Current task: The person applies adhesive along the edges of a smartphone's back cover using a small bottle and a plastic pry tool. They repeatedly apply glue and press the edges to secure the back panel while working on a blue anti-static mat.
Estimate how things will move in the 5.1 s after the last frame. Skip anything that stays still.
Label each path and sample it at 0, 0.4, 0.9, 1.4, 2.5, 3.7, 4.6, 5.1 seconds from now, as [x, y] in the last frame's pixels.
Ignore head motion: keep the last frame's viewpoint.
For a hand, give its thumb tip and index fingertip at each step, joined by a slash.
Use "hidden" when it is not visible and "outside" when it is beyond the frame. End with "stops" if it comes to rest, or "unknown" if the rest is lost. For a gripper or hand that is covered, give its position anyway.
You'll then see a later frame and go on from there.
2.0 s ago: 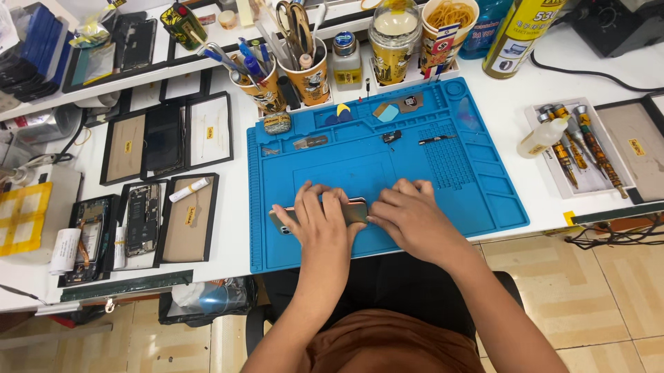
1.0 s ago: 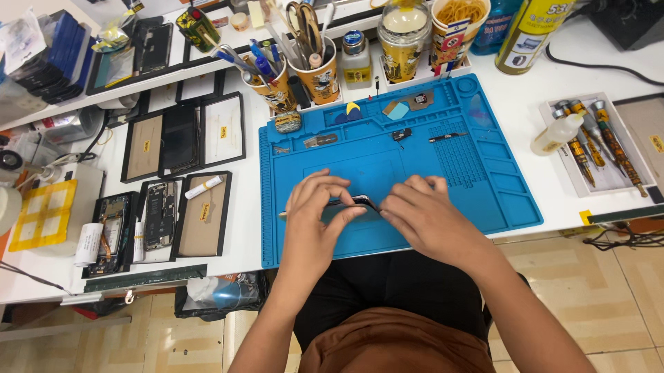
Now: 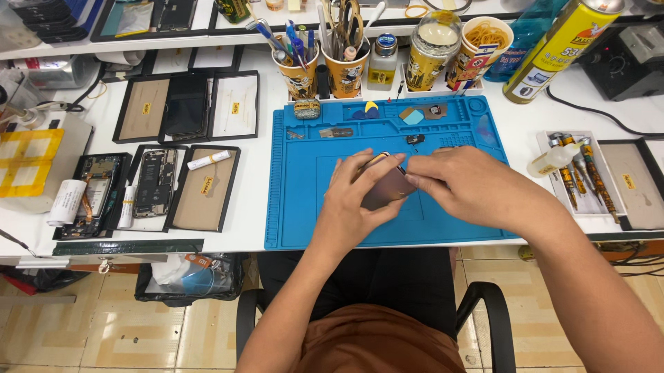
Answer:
smartphone: [382, 184] [391, 183] [379, 191] [373, 194] [370, 197] [379, 191] [363, 186] [348, 184]
small translucent squeeze bottle: [552, 161] [552, 161] [552, 161] [561, 156] [453, 221] [567, 164] [547, 170] [547, 170]
thin translucent purple pry pick: hidden [416, 172] [427, 198] [423, 201] [421, 202] [422, 201] [391, 184] hidden
left hand: [402, 199]/[403, 153] [409, 203]/[417, 155] [402, 218]/[417, 181] [401, 217]/[417, 183] [401, 219]/[415, 187] [403, 213]/[412, 187] [380, 199]/[374, 169] [368, 192]/[355, 167]
right hand: [416, 177]/[405, 187] [427, 181]/[416, 188] [444, 183]/[443, 188] [539, 157]/[583, 152] [441, 228]/[443, 213] [554, 165]/[618, 150] [406, 184]/[388, 186] [372, 174]/[366, 180]

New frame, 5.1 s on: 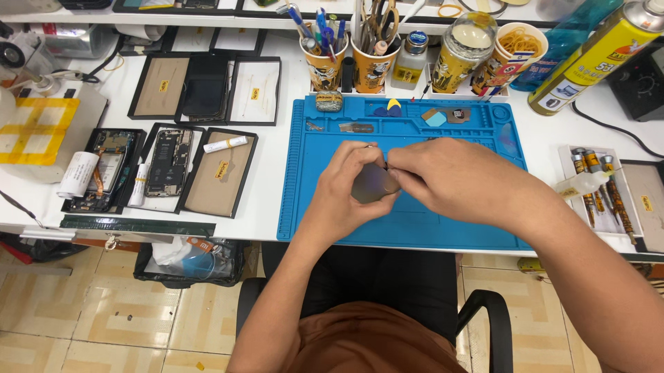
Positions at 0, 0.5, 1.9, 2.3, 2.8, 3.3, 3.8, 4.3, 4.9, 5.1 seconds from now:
smartphone: [373, 182] [371, 180] [353, 171] [355, 170] [356, 169] [357, 167] [356, 167] [357, 166] [350, 169] [351, 168]
left hand: [392, 193]/[384, 166] [390, 195]/[382, 160] [382, 178]/[371, 162] [382, 178]/[375, 161] [383, 177]/[378, 159] [384, 174]/[381, 158] [383, 174]/[382, 156] [382, 174]/[383, 156] [376, 175]/[371, 156] [378, 175]/[375, 156]
right hand: [401, 174]/[393, 180] [404, 177]/[394, 183] [383, 164]/[375, 168] [387, 167]/[373, 168] [388, 167]/[370, 164] [390, 165]/[372, 163] [390, 164]/[377, 169] [389, 163]/[387, 178] [380, 166]/[363, 167] [386, 169]/[365, 165]

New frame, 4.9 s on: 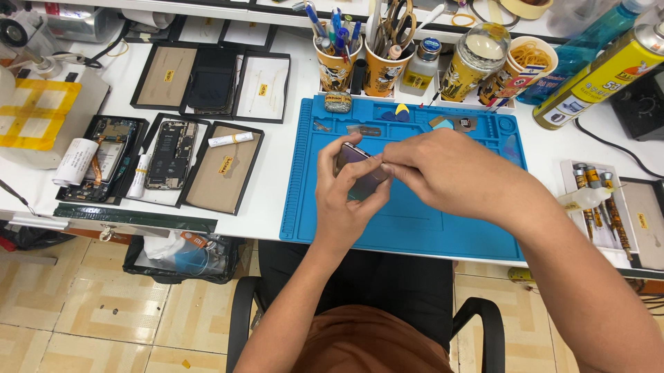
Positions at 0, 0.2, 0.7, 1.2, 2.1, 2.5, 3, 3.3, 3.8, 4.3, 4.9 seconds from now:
smartphone: [362, 172] [363, 171] [364, 170] [365, 171] [369, 167] [379, 175] [374, 173] [377, 173] [389, 176] stops
left hand: [388, 179]/[385, 160] [390, 179]/[389, 160] [391, 177]/[393, 157] [390, 178]/[394, 161] [389, 176]/[398, 156] [404, 177]/[386, 166] [399, 188]/[385, 167] [398, 188]/[383, 163] [407, 193]/[396, 171] stops
right hand: [394, 170]/[375, 170] [399, 173]/[378, 168] [396, 168]/[386, 177] [395, 167]/[390, 183] [399, 166]/[393, 182] [413, 166]/[411, 188] [405, 166]/[400, 181] [404, 169]/[402, 183] [409, 174]/[406, 190] [408, 173]/[407, 192] [407, 178]/[408, 196]

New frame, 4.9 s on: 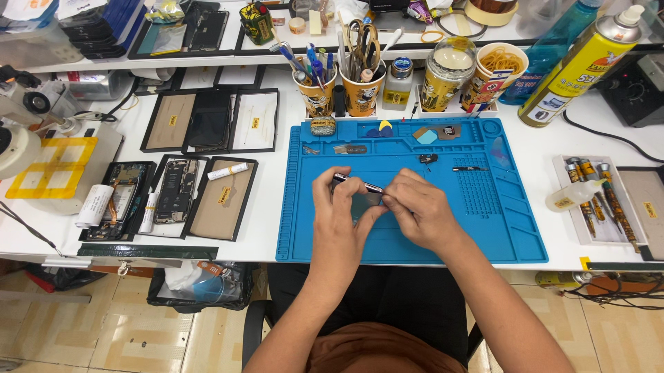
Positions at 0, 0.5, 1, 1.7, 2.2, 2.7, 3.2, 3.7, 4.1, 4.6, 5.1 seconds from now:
smartphone: [360, 194] [360, 195] [361, 196] [359, 200] [358, 201] [358, 203] [358, 202] [357, 203] [357, 206] [363, 200] [367, 177]
left hand: [382, 209]/[364, 191] [380, 210]/[363, 193] [382, 211]/[363, 195] [378, 216]/[360, 200] [377, 217]/[359, 203] [379, 217]/[355, 209] [380, 214]/[353, 209] [383, 215]/[352, 211] [386, 237]/[349, 204] [368, 190]/[353, 186] [362, 139]/[352, 135]
right hand: [379, 193]/[384, 210] [379, 195]/[385, 213] [381, 196]/[383, 213] [377, 202]/[378, 214] [376, 207]/[381, 218] [374, 212]/[379, 223] [376, 215]/[385, 226] [375, 219]/[378, 225] [373, 215]/[381, 225] [384, 209]/[386, 205] [568, 201]/[636, 204]

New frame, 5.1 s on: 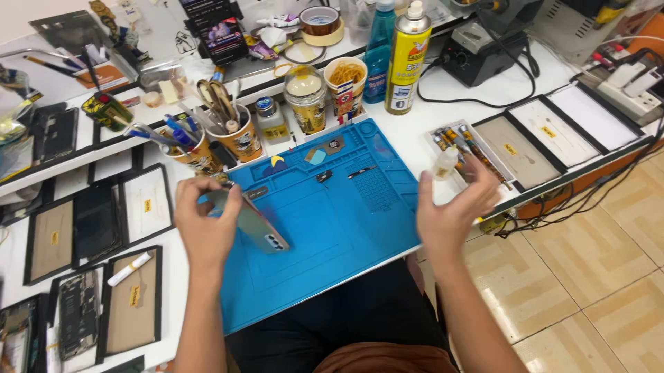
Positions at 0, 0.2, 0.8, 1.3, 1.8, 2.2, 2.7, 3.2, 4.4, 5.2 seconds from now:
smartphone: [254, 221] [239, 227] [226, 232] [223, 233] [229, 230] [237, 227] [231, 235] [230, 236] [244, 230] [233, 233]
small translucent squeeze bottle: [445, 164] [445, 164] [319, 248] [285, 251] [319, 224] [437, 162] [414, 174] stops
thin translucent purple pry pick: hidden hidden [243, 220] [244, 224] [247, 219] [254, 222] [252, 230] [257, 225] hidden hidden
left hand: [234, 188]/[222, 189] [222, 188]/[213, 191] [212, 194]/[204, 198] [217, 196]/[207, 201] [228, 195]/[208, 198] [236, 194]/[214, 198] [237, 202]/[219, 199] [242, 205]/[221, 207] [254, 198]/[234, 198] [240, 201]/[218, 207]
right hand: [427, 174]/[471, 159] [424, 165]/[454, 145] [312, 257]/[311, 228] [269, 258]/[274, 231] [308, 234]/[318, 197] [425, 168]/[446, 150] [305, 223]/[305, 218] [258, 223]/[265, 233] [266, 223]/[276, 235] [262, 231]/[275, 244]

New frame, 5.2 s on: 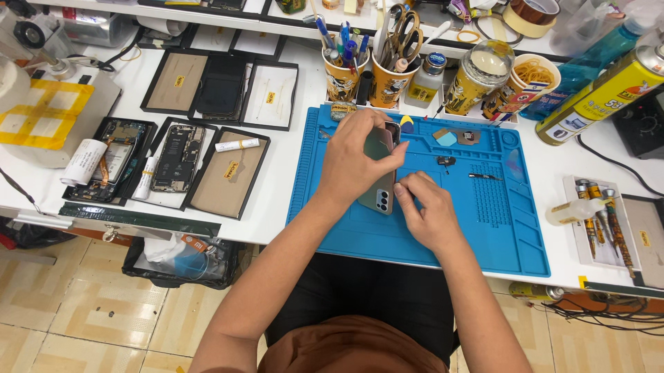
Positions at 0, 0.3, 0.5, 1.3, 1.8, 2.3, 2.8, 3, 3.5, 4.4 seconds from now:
smartphone: [379, 170] [378, 169] [378, 169] [377, 169] [373, 166] [378, 164] [367, 166] [363, 164] [365, 165] [369, 163]
small translucent squeeze bottle: [574, 211] [574, 211] [574, 211] [574, 211] [574, 211] [574, 211] [575, 210] [537, 214] [411, 227] [568, 212]
left hand: [405, 144]/[381, 139] [404, 141]/[378, 137] [404, 141]/[379, 136] [404, 139]/[377, 137] [394, 136]/[368, 130] [392, 131]/[375, 124] [380, 132]/[363, 124] stops
right hand: [396, 183]/[398, 201] [392, 186]/[397, 203] [394, 185]/[398, 204] [394, 185]/[398, 204] [393, 184]/[393, 197] [642, 240]/[638, 242] [558, 209]/[601, 205] [521, 214]/[556, 207] [395, 228]/[409, 205] [558, 211]/[600, 209]

